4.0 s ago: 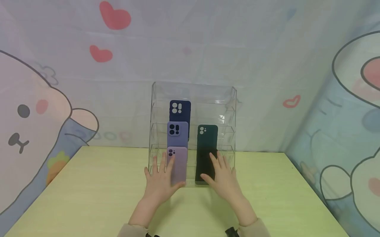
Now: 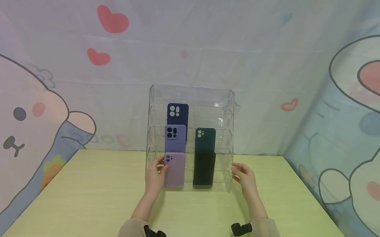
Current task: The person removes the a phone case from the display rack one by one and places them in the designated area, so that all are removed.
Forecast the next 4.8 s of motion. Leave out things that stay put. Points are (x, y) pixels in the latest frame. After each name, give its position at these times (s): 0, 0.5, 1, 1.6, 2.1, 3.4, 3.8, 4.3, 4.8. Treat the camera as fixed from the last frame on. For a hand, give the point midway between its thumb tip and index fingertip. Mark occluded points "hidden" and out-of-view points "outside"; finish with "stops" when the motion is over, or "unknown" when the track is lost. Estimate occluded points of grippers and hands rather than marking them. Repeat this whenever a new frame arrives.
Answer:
light pink-lilac phone case: (175, 170) (174, 171) (176, 165) (200, 174) (211, 190) (234, 211) (237, 213) stops
left hand: (166, 159) (167, 160) (167, 156) (188, 163) (200, 175) (221, 195) (225, 197) stops

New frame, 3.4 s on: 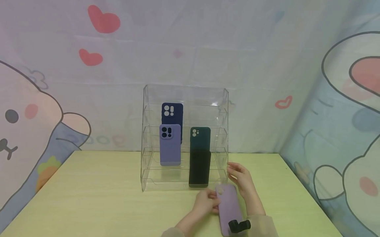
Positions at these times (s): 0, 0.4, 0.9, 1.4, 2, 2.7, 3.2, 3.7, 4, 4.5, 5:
left hand: (217, 194) (220, 196) (221, 197) (220, 197) (220, 197) (217, 195) (210, 184) (200, 171) (193, 164) stops

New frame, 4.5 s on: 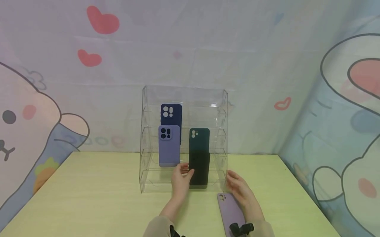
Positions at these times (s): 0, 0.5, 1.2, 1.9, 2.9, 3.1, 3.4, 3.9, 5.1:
black phone case: (199, 170) (199, 170) (199, 171) (199, 171) (198, 164) (199, 167) (201, 175) (204, 191) (211, 216)
left hand: (190, 164) (189, 166) (190, 164) (190, 159) (188, 152) (188, 154) (189, 160) (192, 175) (199, 196)

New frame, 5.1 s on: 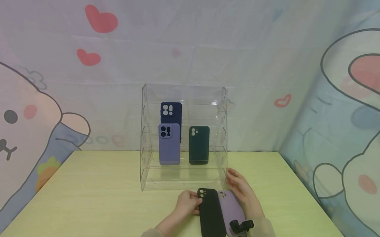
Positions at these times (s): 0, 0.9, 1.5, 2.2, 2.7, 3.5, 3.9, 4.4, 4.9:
left hand: (199, 193) (199, 195) (198, 195) (190, 179) (174, 152) (161, 129) stops

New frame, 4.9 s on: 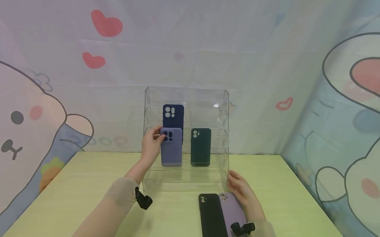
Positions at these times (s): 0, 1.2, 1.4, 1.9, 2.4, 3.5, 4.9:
periwinkle purple phone case: (172, 147) (170, 141) (173, 148) (179, 171) (185, 195) (188, 214) (189, 216)
left hand: (164, 130) (160, 128) (162, 132) (169, 150) (176, 170) (180, 189) (182, 193)

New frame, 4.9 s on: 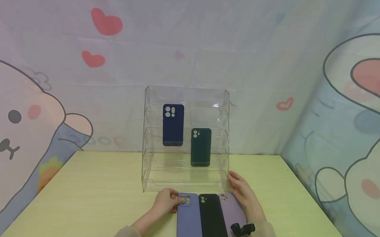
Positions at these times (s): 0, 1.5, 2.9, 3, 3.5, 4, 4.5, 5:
left hand: (181, 193) (180, 178) (189, 134) (190, 133) (193, 131) (193, 131) (193, 133) (194, 135)

